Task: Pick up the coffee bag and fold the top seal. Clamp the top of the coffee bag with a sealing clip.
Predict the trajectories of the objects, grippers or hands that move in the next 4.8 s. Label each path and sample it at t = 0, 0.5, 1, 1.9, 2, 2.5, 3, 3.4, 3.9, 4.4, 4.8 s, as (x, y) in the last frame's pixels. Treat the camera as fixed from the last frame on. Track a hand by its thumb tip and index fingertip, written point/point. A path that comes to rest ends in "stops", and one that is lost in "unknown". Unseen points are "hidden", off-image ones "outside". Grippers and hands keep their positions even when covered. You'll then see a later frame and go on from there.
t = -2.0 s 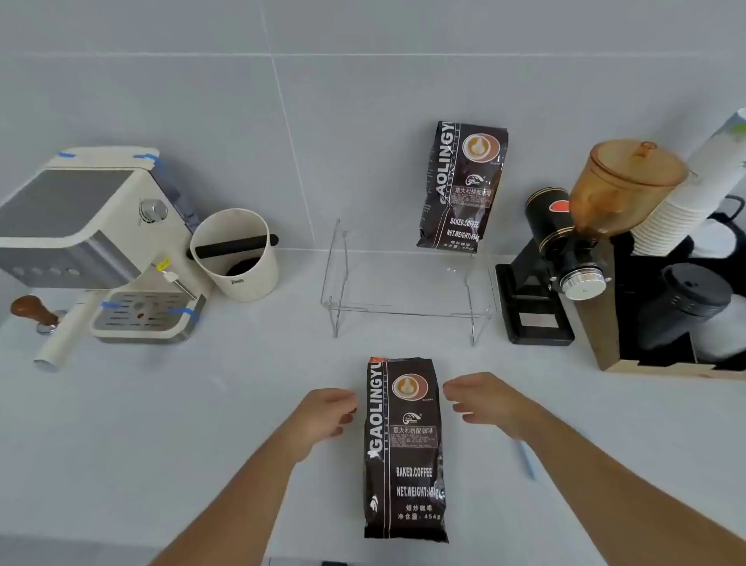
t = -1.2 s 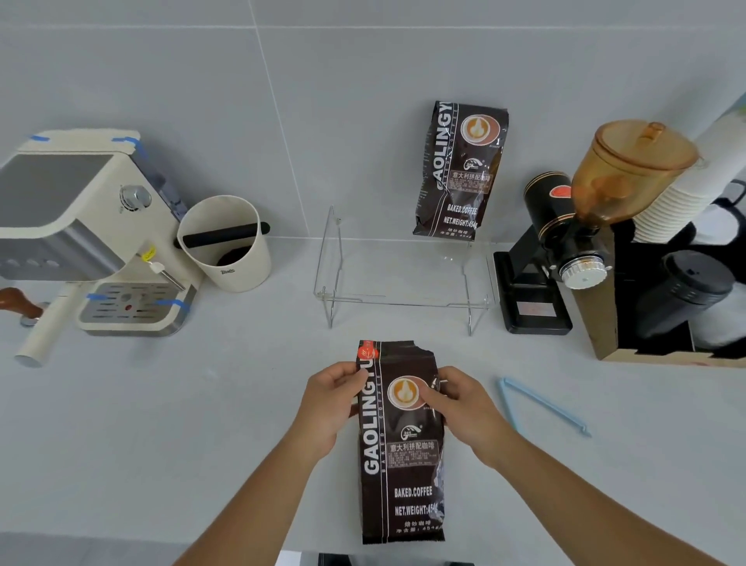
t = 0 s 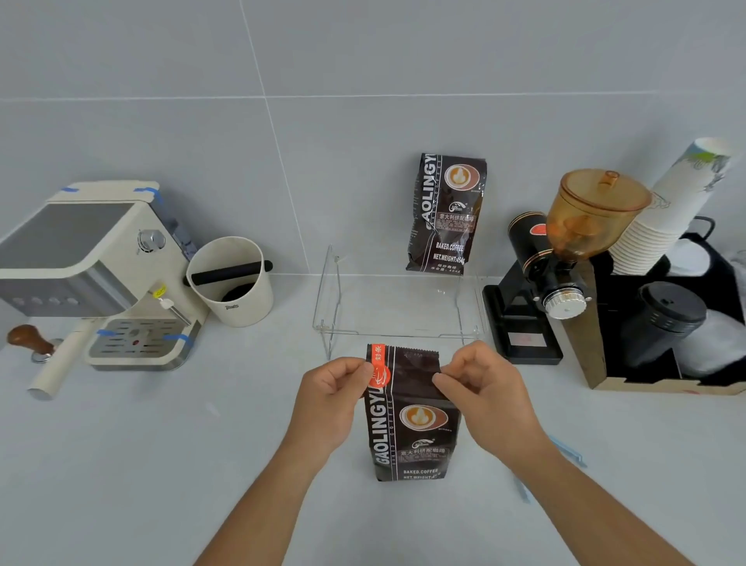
dark brown coffee bag: (410, 415) (408, 411) (405, 426) (404, 439) (409, 436) (409, 433) (411, 432) (411, 428) stops
light blue sealing clip: (562, 449) (562, 449) (562, 449) (562, 449) (562, 449) (562, 449) (511, 441) (507, 422) (430, 379) (390, 407) (395, 411)
left hand: (369, 367)/(379, 373) (375, 374)/(371, 345) (375, 379)/(377, 382) (378, 406)/(388, 399) (375, 404)/(388, 396) (366, 401)/(381, 394) (364, 406)/(372, 394) (361, 403)/(372, 393) (371, 390)/(381, 375) (364, 399)/(375, 362) (364, 397)/(372, 363)
right hand: (436, 377)/(450, 377) (435, 375)/(428, 360) (426, 379)/(423, 385) (428, 410)/(413, 400) (438, 403)/(423, 392) (480, 384)/(472, 370) (553, 436)/(547, 437) (546, 419)/(539, 420) (475, 366)/(462, 354) (421, 369)/(409, 364) (438, 436)/(422, 355)

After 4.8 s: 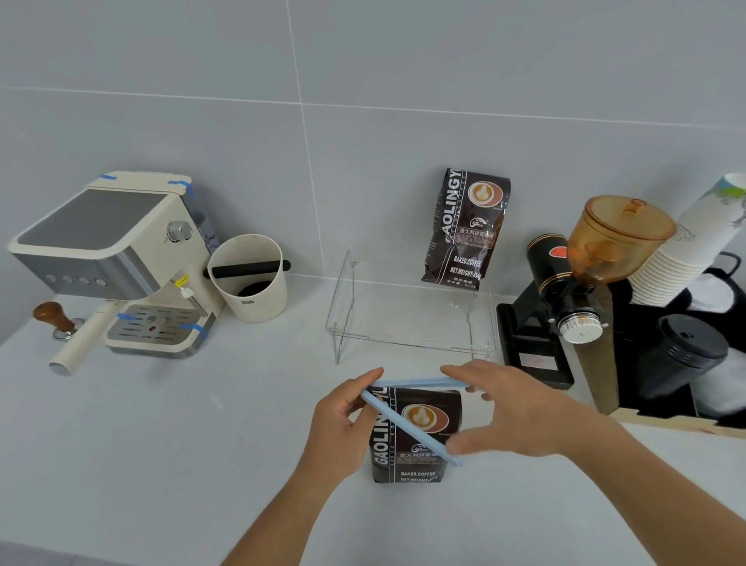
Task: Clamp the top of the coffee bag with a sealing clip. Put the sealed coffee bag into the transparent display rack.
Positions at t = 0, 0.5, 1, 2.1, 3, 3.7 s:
dark brown coffee bag: (414, 435) (415, 441) (417, 443) (416, 444) (412, 433) (405, 408)
light blue sealing clip: (406, 418) (427, 402) (443, 405) (448, 406) (423, 392) (410, 364)
left hand: (372, 402)/(384, 369) (383, 409)/(390, 378) (403, 399)/(408, 376) (401, 401)/(405, 379) (379, 434)/(380, 391) (373, 425)/(375, 400)
right hand: (446, 447)/(434, 366) (459, 418)/(449, 376) (453, 418)/(447, 392) (460, 413)/(454, 404) (442, 439)/(434, 416) (434, 418)/(426, 397)

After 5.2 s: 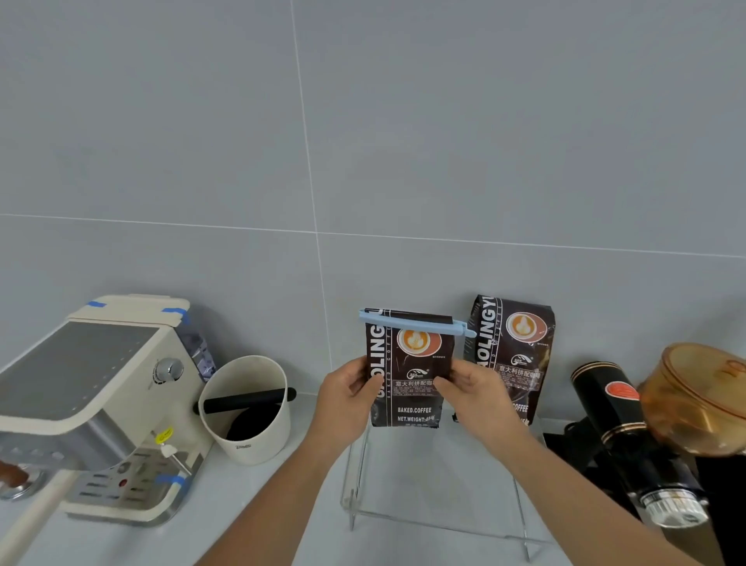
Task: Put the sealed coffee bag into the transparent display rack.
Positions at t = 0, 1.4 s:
light blue sealing clip: (416, 324) (418, 297)
right hand: (438, 384)/(422, 368) (432, 370)/(426, 344)

